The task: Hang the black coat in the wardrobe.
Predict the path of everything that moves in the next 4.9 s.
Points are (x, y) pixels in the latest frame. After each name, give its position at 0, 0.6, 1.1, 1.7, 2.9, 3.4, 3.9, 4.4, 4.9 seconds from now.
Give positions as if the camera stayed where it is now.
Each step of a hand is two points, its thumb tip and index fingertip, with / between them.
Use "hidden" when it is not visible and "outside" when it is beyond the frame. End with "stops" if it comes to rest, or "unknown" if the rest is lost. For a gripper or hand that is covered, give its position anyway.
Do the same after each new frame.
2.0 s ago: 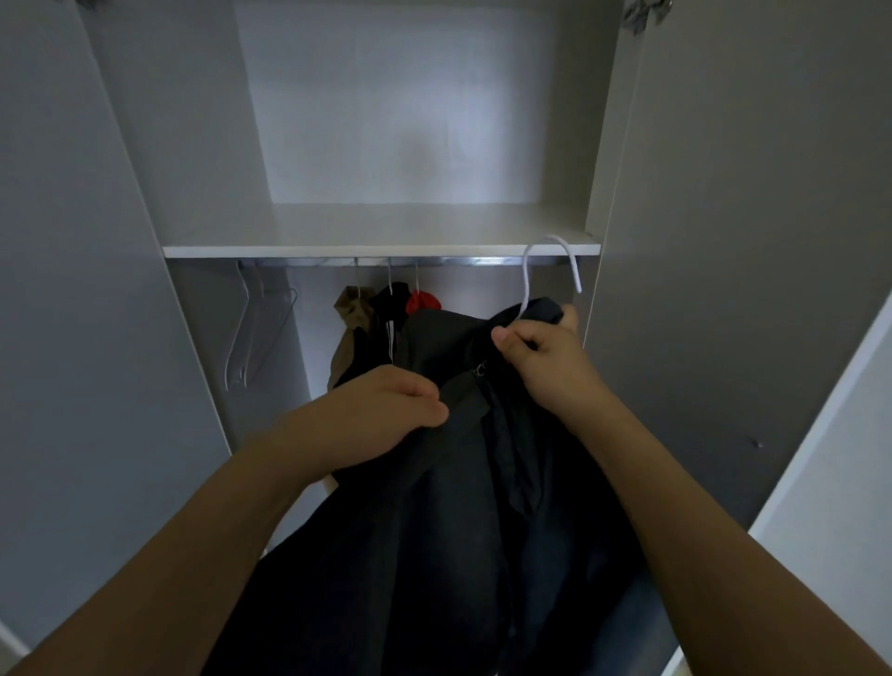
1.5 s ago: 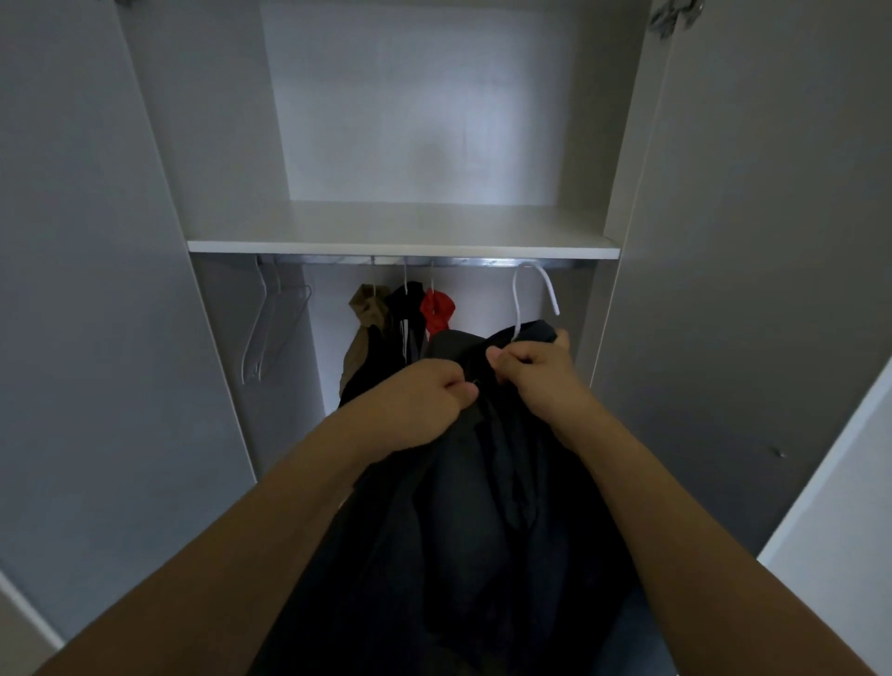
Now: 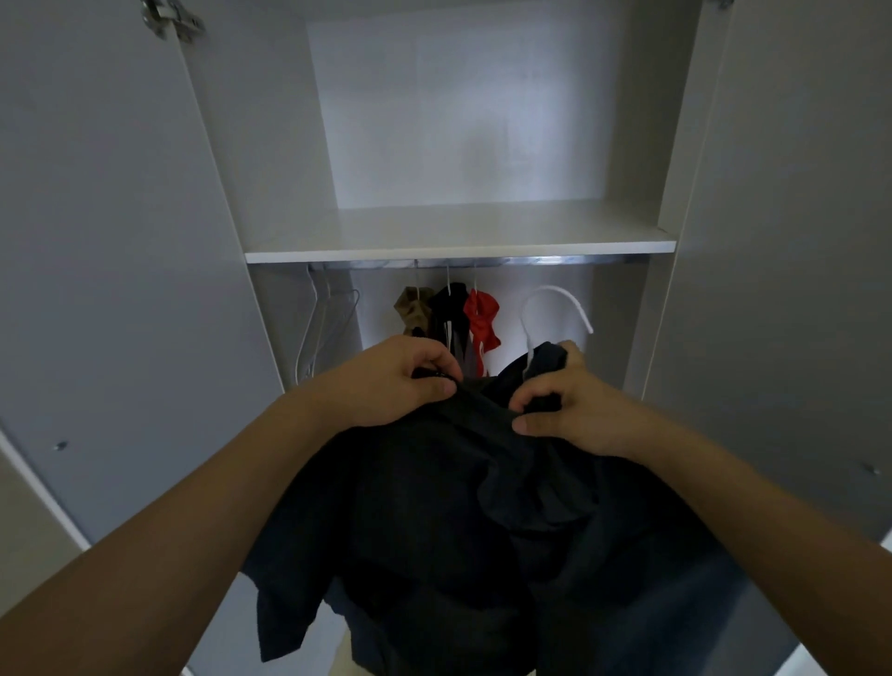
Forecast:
black coat on a white hanger: (481, 530) (472, 552) (463, 549) (468, 556) (471, 558) (480, 553) (499, 539) (515, 549) (530, 547)
left hand: (457, 382)/(466, 380) (456, 403)/(454, 407) (437, 407)/(451, 401) (444, 418)/(429, 400) (432, 408)/(436, 406) (437, 424)/(428, 433) (467, 435)/(451, 461) (491, 432)/(475, 460) (506, 437)/(494, 464)
right hand: (509, 427)/(504, 418) (482, 404)/(486, 447) (482, 409)/(475, 430) (472, 431)/(440, 409) (454, 422)/(448, 435) (503, 404)/(509, 425) (509, 398)/(520, 418) (512, 391)/(517, 414) (508, 382)/(515, 410)

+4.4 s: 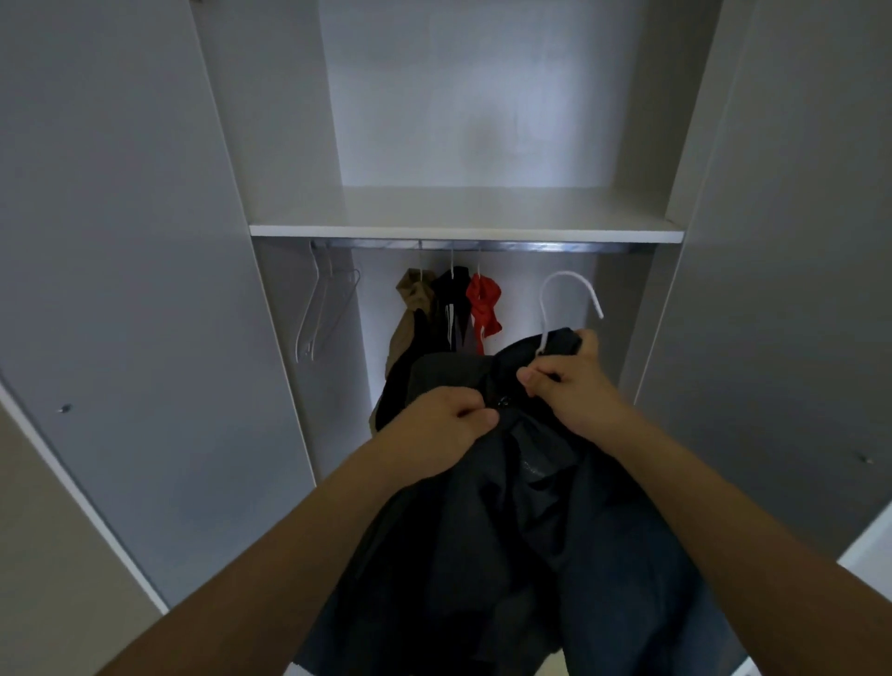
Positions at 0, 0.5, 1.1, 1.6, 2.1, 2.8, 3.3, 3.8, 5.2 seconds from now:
black coat on a white hanger: (516, 523) (526, 517) (528, 519) (506, 523) (545, 530) (558, 518) (516, 507) (537, 471) (516, 345)
left hand: (497, 409)/(480, 437) (511, 415)/(498, 441) (492, 423)/(476, 446) (490, 460)/(463, 476) (520, 423)/(496, 444) (527, 420)/(511, 438) (512, 529)/(481, 531) (493, 463)/(482, 472) (511, 340)/(512, 345)
right hand: (517, 371)/(523, 393) (514, 362)/(520, 389) (548, 340)/(550, 372) (548, 344)/(541, 373) (548, 331)/(558, 376) (550, 336)/(543, 368) (541, 353)/(539, 372) (547, 320)/(548, 339) (538, 300)/(531, 299)

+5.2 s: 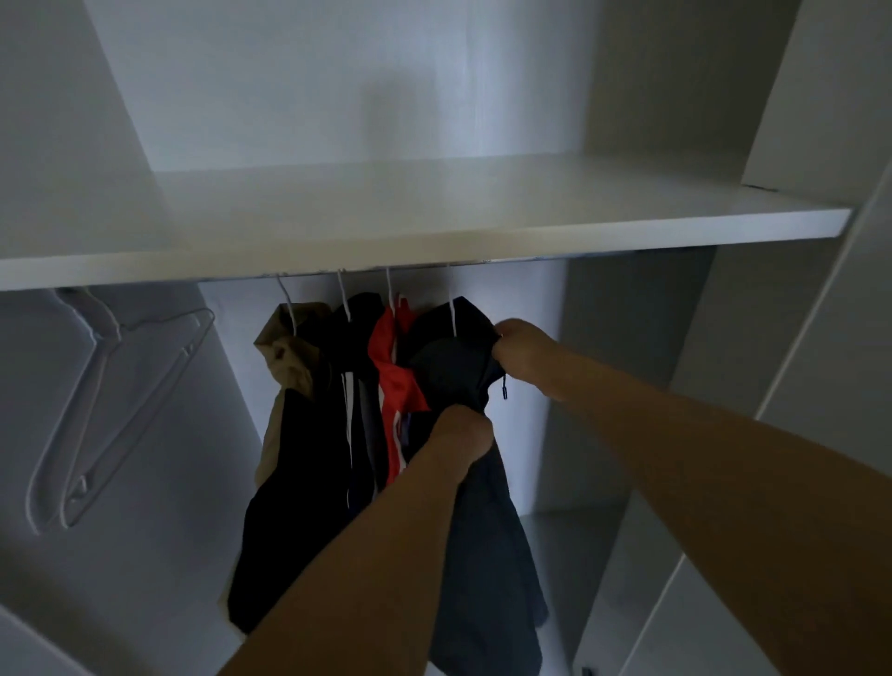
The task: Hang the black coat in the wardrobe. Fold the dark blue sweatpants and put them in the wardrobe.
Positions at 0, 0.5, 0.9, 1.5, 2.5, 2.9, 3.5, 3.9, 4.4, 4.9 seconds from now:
black coat on a white hanger: (481, 488) outside outside outside hidden hidden hidden hidden hidden hidden
left hand: (465, 425)/(467, 428) (579, 446)/(546, 414) outside unknown
right hand: (505, 352)/(491, 348) (699, 486)/(671, 424) unknown

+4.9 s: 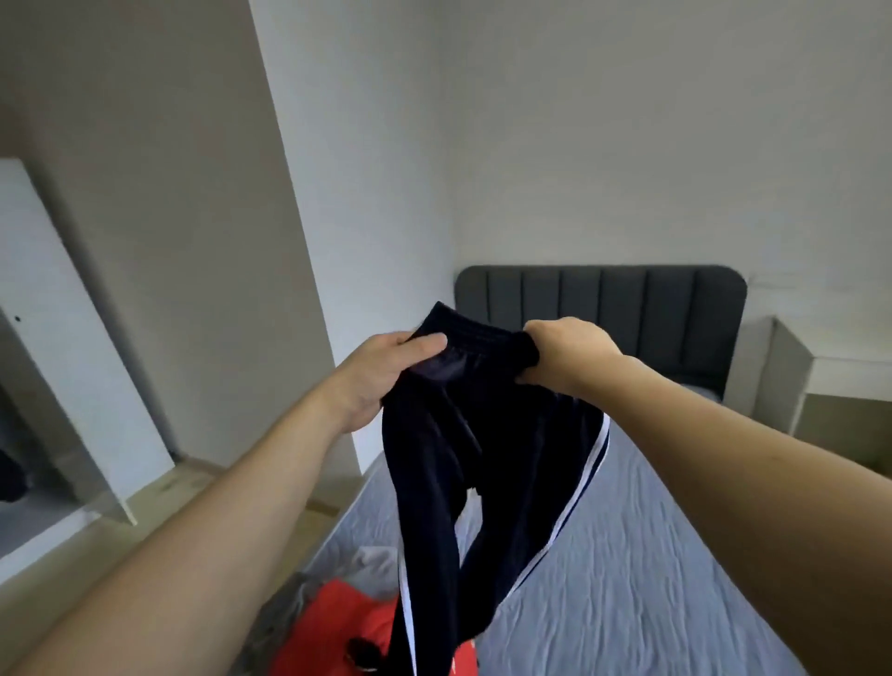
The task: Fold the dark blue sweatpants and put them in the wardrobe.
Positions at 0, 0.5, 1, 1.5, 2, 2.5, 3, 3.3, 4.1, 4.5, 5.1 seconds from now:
dark blue sweatpants with white stripes: (481, 453) (646, 435) (649, 565) (614, 592) (605, 601) (608, 609) (614, 674) outside outside outside outside
left hand: (448, 350)/(453, 357) (573, 99)/(570, 130) (544, 407)/(536, 427) (569, 551)/(556, 541) (583, 639)/(565, 614) (577, 625)/(564, 602) outside outside outside outside outside
right hand: (511, 373)/(529, 353) (800, 211)/(819, 203) (674, 408)/(685, 415) (636, 549)/(642, 530) (632, 634)/(634, 613) (636, 644)/(639, 624) outside outside outside outside outside

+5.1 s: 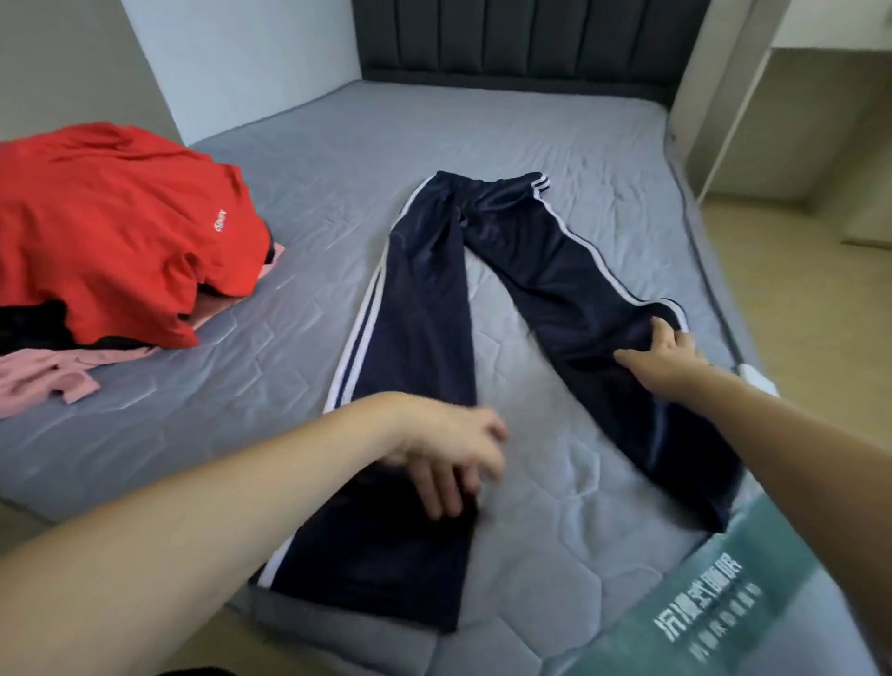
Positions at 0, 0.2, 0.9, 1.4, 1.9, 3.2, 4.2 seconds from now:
dark blue sweatpants with white stripes: (467, 244) (498, 250) (560, 258) (544, 260) (466, 251) (477, 237) (485, 260)
left hand: (491, 478)/(499, 455) (559, 372)/(547, 385) (561, 356)/(568, 356) (517, 383)/(523, 397) (325, 338)/(325, 349) (473, 327)/(462, 303) (456, 214)/(439, 202)
right hand: (617, 355)/(654, 322) (717, 406)/(750, 379) (740, 394)/(728, 414) (712, 453)/(728, 441) (454, 364)/(458, 382) (541, 297)/(555, 295) (525, 215)/(549, 197)

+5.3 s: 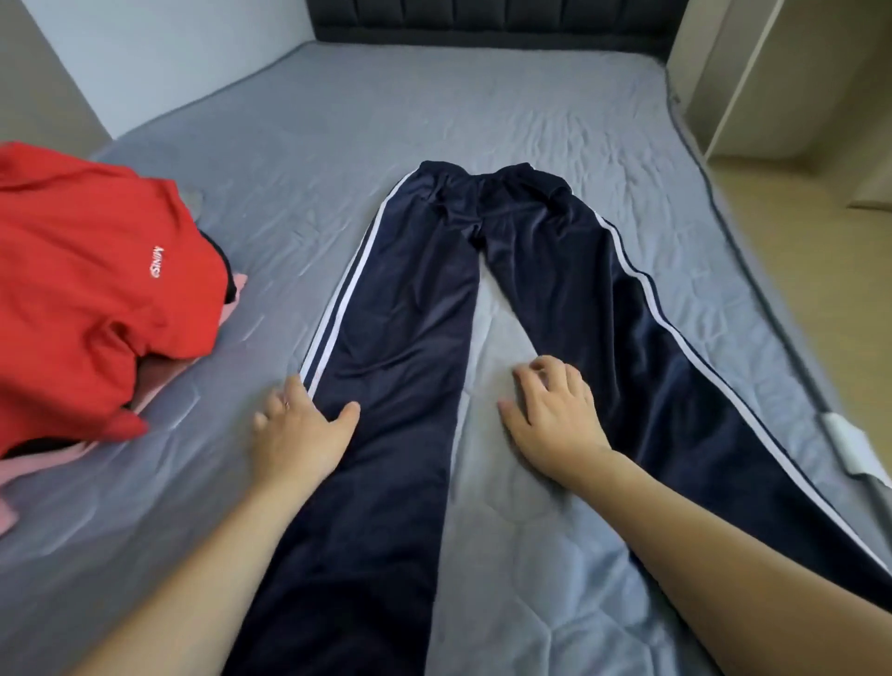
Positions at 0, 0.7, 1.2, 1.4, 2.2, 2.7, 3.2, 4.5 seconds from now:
dark blue sweatpants with white stripes: (481, 251) (609, 466) (687, 443) (686, 451) (716, 493) (685, 447) (577, 355) (589, 331)
left hand: (350, 407)/(293, 387) (629, 370)/(649, 384) (709, 553)/(712, 557) (619, 474)/(626, 482) (646, 381)/(648, 380) (631, 359)/(607, 318) (498, 255)/(476, 255) (513, 280)/(527, 280)
right hand: (504, 396)/(518, 376) (673, 570)/(660, 587) (849, 502)/(835, 554) (749, 538)/(770, 580) outside (832, 515)/(828, 492) (598, 309)/(600, 290) (647, 286)/(644, 288)

